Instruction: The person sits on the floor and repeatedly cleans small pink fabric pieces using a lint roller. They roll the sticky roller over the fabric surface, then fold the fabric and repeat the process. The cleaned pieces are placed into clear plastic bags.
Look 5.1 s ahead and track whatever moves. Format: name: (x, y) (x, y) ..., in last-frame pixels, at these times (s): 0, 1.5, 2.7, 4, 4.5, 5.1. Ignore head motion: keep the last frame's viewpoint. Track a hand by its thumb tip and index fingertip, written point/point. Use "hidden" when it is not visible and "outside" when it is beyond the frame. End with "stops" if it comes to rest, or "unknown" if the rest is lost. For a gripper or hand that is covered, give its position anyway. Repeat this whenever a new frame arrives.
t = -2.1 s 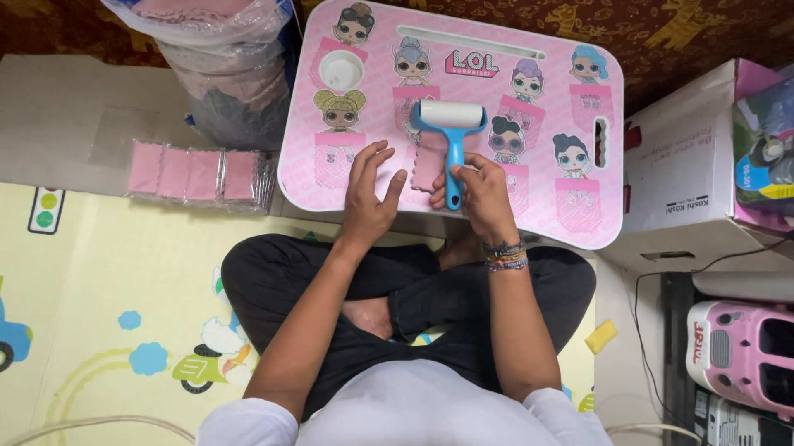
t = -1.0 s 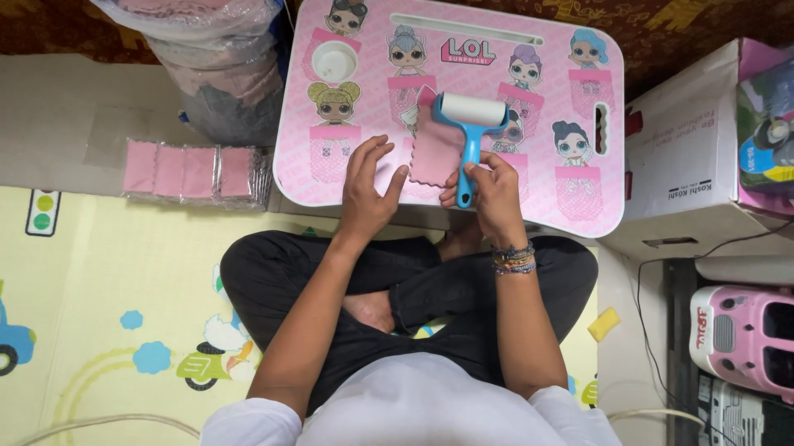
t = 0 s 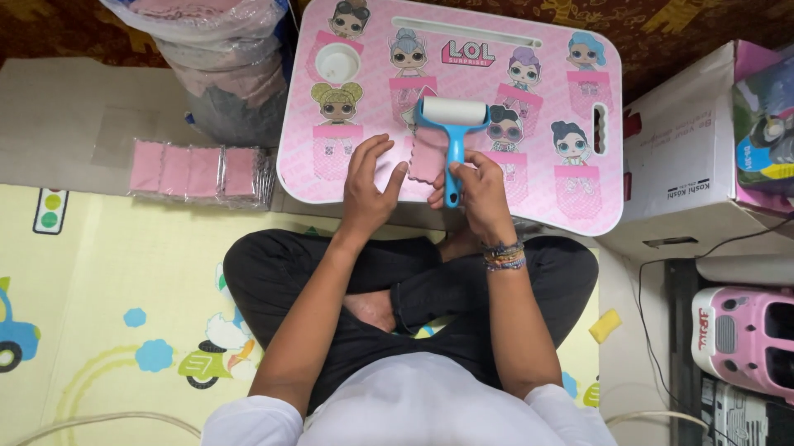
blue lint roller: (455, 134) (479, 204) outside hidden hidden hidden
pink cloth with scalloped edges: (432, 149) (432, 149) (432, 149) (454, 154) stops
left hand: (406, 165)/(394, 144) (409, 170)/(407, 157) (412, 175)/(407, 163) (432, 162)/(420, 124) stops
right hand: (452, 163)/(448, 157) (489, 240)/(475, 225) outside (469, 158)/(477, 153) (467, 157)/(481, 146) (467, 156)/(480, 147)

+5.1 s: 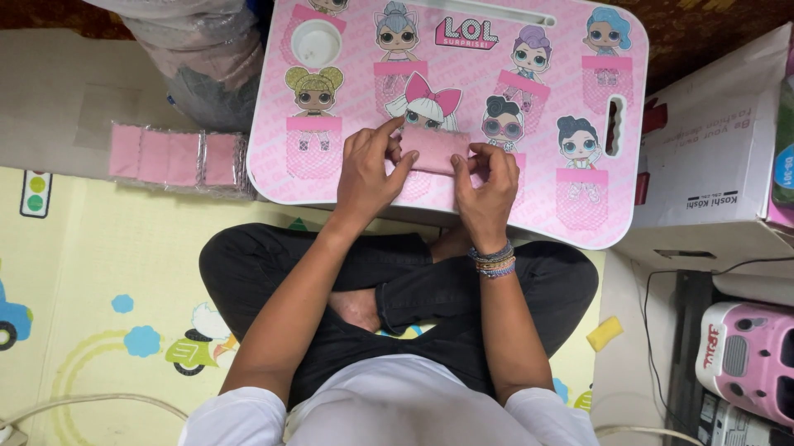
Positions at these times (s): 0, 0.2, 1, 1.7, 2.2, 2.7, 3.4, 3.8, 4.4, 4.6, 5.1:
blue lint roller: hidden hidden hidden outside outside (487, 125) (468, 125) (461, 173) (465, 185) (478, 202) (467, 139)
left hand: (416, 156)/(404, 121) (416, 155)/(404, 121) (413, 161)/(399, 125) (406, 158)/(405, 142) (404, 158)/(400, 148) (385, 153)/(377, 130) (380, 150)/(368, 127) (377, 148)/(365, 127) (377, 149)/(370, 130) (382, 154)/(378, 140) (425, 199)/(411, 184)
right hand: (456, 156)/(471, 147) (456, 155)/(469, 149) (448, 117)/(442, 105) (492, 53)/(498, 35) outside (470, 178)/(448, 158) (468, 157)/(443, 154) (478, 201)/(461, 207) (482, 218)/(463, 222) (495, 238)/(474, 239) (479, 166)/(456, 172)

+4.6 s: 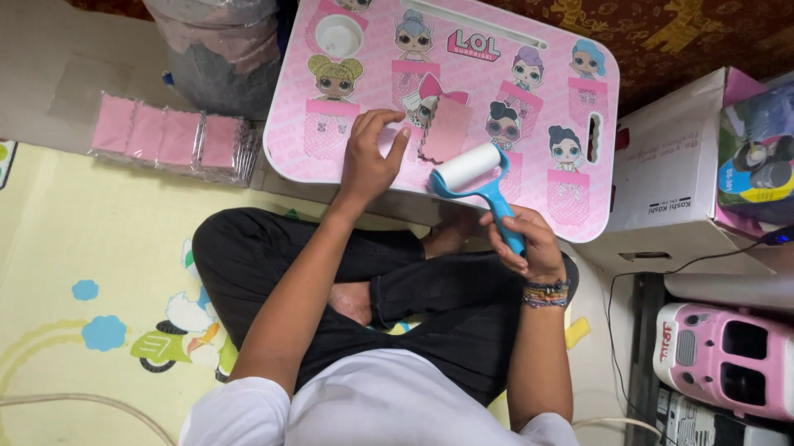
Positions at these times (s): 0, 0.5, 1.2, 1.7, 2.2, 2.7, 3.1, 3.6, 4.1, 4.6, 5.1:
blue lint roller: (485, 188) (479, 129) (489, 168) (482, 187) (472, 128) (477, 109) (478, 190) (601, 108) outside outside outside
left hand: (408, 131)/(404, 118) (443, 179)/(429, 164) (424, 147)/(414, 132) (415, 138)/(404, 122) (433, 158)/(409, 108) (428, 151)/(405, 105) (415, 134)/(396, 104) (423, 144)/(406, 110) (436, 139)/(413, 111) (436, 139)/(413, 111) (346, 38)/(353, 23)
right hand: (506, 217)/(484, 219) (496, 148)/(473, 154) (504, 194)/(481, 195) (498, 215)/(477, 214) (482, 150)/(460, 151) (486, 133)/(464, 133) (489, 219)/(470, 219) (609, 124)/(580, 108) outside outside (508, 147)/(521, 127)

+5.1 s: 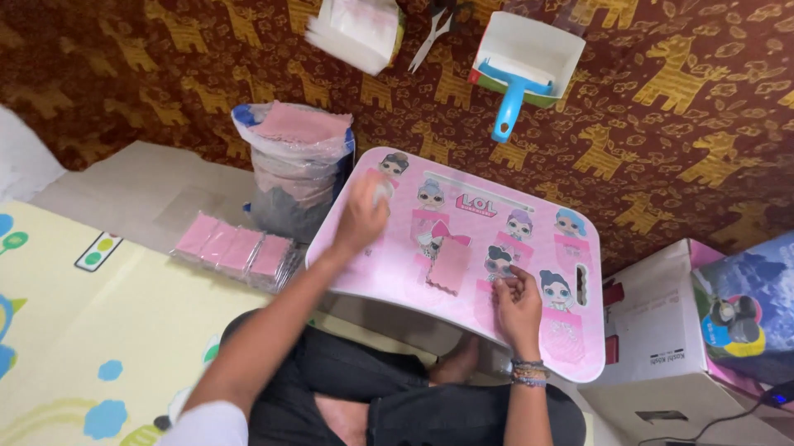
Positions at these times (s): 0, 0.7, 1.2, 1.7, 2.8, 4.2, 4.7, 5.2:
pink cloth with scalloped edges: (448, 265) (448, 265) (448, 265) (448, 265) (427, 270) (463, 286) stops
small clear plastic bag: hidden hidden (373, 106) (393, 285) (394, 271) (439, 283) (452, 286) (449, 291)
left hand: (381, 193)/(388, 185) (321, 52)/(334, 52) (347, 105)/(350, 110) (400, 298)/(406, 310) (409, 273)/(398, 261) (437, 278)/(428, 272) (445, 288)/(443, 277) (446, 285)/(442, 275)
right hand: (502, 282)/(513, 267) (506, 282)/(511, 272) (514, 282)/(517, 273) (459, 292)/(456, 284) (407, 293)/(431, 266) (473, 282)/(477, 279) (485, 280)/(481, 275) (485, 294)/(501, 266)

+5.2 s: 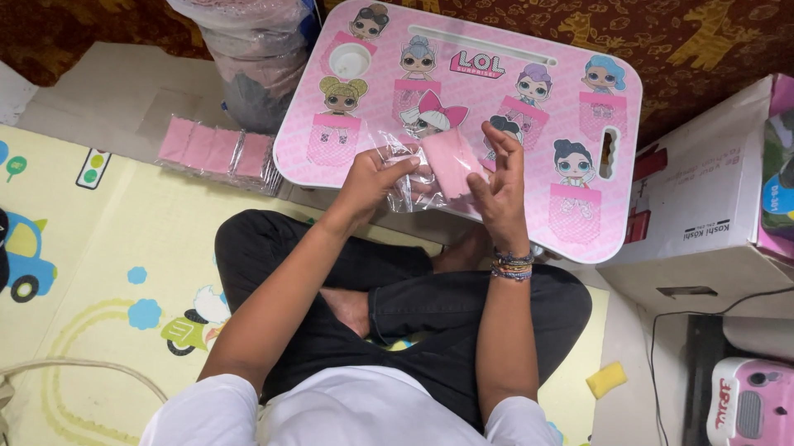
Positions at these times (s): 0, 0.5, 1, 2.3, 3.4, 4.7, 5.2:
pink cloth with scalloped edges: (452, 164) (459, 162) (465, 174) (441, 186) (364, 190) (359, 234) (366, 228)
small clear plastic bag: (429, 170) (439, 166) (443, 178) (434, 190) (364, 183) (362, 219) (368, 213)
left hand: (425, 163)/(423, 152) (430, 174)/(431, 146) (419, 229)/(421, 133) (422, 182)/(421, 166) (354, 162)/(363, 151) (333, 178)/(344, 166) (338, 176)/(346, 166)
right hand: (470, 169)/(493, 133) (469, 168)/(492, 143) (479, 174)/(481, 174) (458, 164)/(472, 156) (369, 171)/(372, 172) (373, 226)/(387, 218) (393, 219)/(401, 222)

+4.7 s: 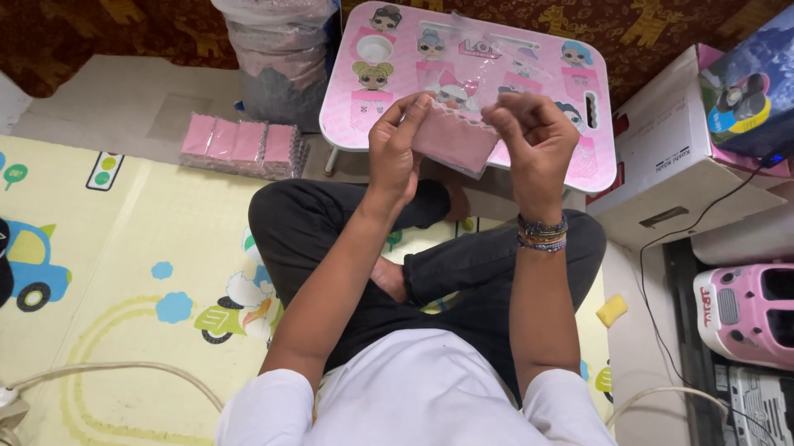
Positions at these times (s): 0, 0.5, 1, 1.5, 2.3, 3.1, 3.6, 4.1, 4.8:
pink cloth with scalloped edges: (453, 139) (458, 134) (464, 95) (454, 105) (459, 114) (458, 108) (460, 108) (455, 108) (457, 98)
small clear plastic bag: (457, 124) (461, 119) (465, 80) (456, 94) (460, 105) (459, 100) (460, 109) (455, 108) (457, 98)
left hand: (423, 101)/(426, 94) (431, 95)/(433, 90) (448, 64)/(446, 57) (437, 78)/(436, 78) (439, 89)/(440, 85) (442, 84)/(447, 76) (440, 85)/(443, 76) (434, 92)/(433, 78) (438, 89)/(439, 68)
right hand: (487, 109)/(492, 107) (493, 110)/(496, 116) (496, 69)/(492, 72) (481, 96)/(485, 94) (486, 97)/(484, 99) (484, 97)/(484, 94) (493, 112)/(490, 107) (480, 102)/(486, 89) (478, 101)/(479, 93)

